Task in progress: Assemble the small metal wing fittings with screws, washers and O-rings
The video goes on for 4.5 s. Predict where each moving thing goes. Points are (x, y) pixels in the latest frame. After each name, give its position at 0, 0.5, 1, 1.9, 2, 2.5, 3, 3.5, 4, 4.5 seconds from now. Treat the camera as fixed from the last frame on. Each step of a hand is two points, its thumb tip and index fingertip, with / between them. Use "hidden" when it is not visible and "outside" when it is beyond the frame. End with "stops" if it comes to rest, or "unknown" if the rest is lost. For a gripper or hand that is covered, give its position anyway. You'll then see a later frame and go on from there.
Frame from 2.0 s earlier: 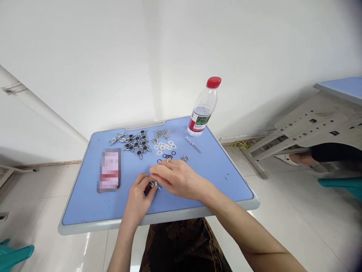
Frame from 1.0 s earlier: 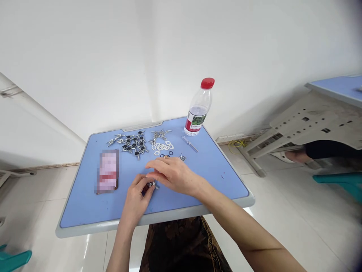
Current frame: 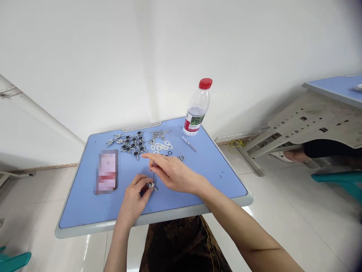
small red-handled screwdriver: hidden (155, 172) (155, 173) (155, 171) (155, 172) (158, 166) stops
right hand: (155, 166)/(142, 158) (149, 165)/(145, 157) (151, 165)/(142, 158) (152, 163)/(147, 158) (152, 162)/(147, 158) (156, 151)/(155, 147) stops

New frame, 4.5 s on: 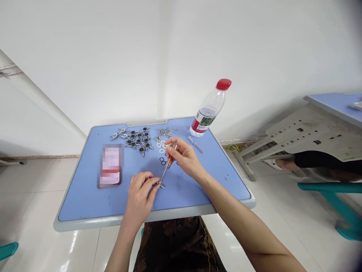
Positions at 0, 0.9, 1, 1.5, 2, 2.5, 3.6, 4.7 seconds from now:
right hand: (166, 147)/(165, 144) (167, 148)/(165, 145) (167, 148)/(165, 145) (168, 150)/(165, 146) (159, 166)/(161, 159) (158, 165)/(160, 167) (160, 165)/(163, 168) (158, 163)/(161, 166)

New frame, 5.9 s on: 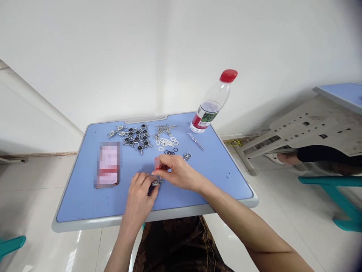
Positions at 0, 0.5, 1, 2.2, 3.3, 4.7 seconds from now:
small red-handled screwdriver: (158, 166) (160, 166) (158, 170) (157, 170) (154, 174) (154, 173)
right hand: (153, 171)/(162, 172) (155, 171)/(163, 172) (154, 173)/(161, 175) (152, 167)/(146, 162) (156, 166)/(142, 163) (150, 164)/(153, 168)

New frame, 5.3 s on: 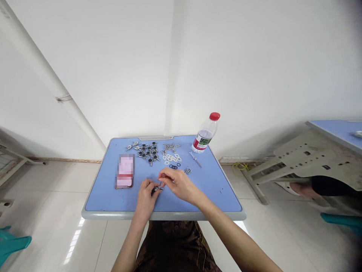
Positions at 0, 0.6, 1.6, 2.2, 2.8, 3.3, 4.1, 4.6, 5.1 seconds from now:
small red-handled screwdriver: (162, 181) (162, 180) (160, 180) (158, 182) (165, 179) (165, 179) (168, 175) (179, 169) (182, 169)
metal wing fitting: (157, 189) (156, 188) (156, 189) (156, 190) (158, 189) (158, 189) (158, 190) (122, 141) (129, 144)
left hand: (159, 189)/(160, 186) (159, 188)/(160, 185) (157, 189)/(160, 186) (158, 189)/(160, 187) (159, 190)/(160, 187) (159, 190)/(161, 187) (160, 190)/(162, 188) (126, 142)/(126, 140) (128, 140)/(129, 138)
right hand: (163, 177)/(161, 182) (161, 175)/(161, 177) (157, 180)/(156, 183) (156, 178)/(156, 180) (165, 174)/(165, 177) (164, 175)/(164, 178) (169, 167)/(170, 170) (176, 167)/(176, 169) (181, 165)/(180, 168)

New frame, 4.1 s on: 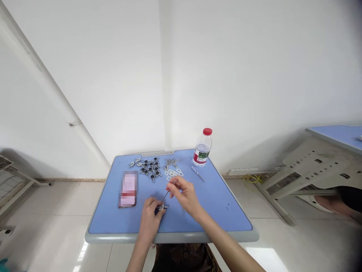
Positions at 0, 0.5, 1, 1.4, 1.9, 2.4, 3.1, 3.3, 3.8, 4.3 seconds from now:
small red-handled screwdriver: (169, 191) (180, 184) (182, 184) (188, 182) (189, 181) (194, 178) (191, 177) (191, 178) (186, 184) (186, 185)
metal wing fitting: (160, 208) (124, 159) (130, 161) stops
left hand: (163, 209)/(164, 206) (128, 159)/(128, 158) (130, 157)/(131, 155) (157, 178)/(155, 174) (159, 201)/(162, 188) (159, 205)/(160, 187) (162, 167)/(166, 167) (162, 169)/(164, 171) (158, 200)/(160, 203) (159, 204)/(160, 205)
right hand: (169, 183)/(170, 186) (176, 182)/(176, 185) (181, 180)/(180, 183) (190, 175)/(190, 179) (192, 175)/(192, 179) (199, 171)/(198, 173) (195, 172)/(193, 174) (195, 173)/(192, 175) (190, 175)/(188, 179) (189, 175)/(188, 178)

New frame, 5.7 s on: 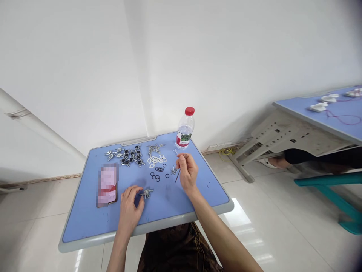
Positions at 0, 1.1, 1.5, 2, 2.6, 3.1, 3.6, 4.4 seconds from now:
small red-handled screwdriver: (179, 173) hidden hidden hidden hidden hidden (150, 194) (158, 160)
right hand: (182, 156)/(177, 158) (173, 159)/(172, 161) (167, 159)/(166, 157) (167, 164)/(166, 165) (167, 166)/(165, 166) (159, 175)/(158, 178) (151, 195)/(151, 200) (153, 160)/(157, 169)

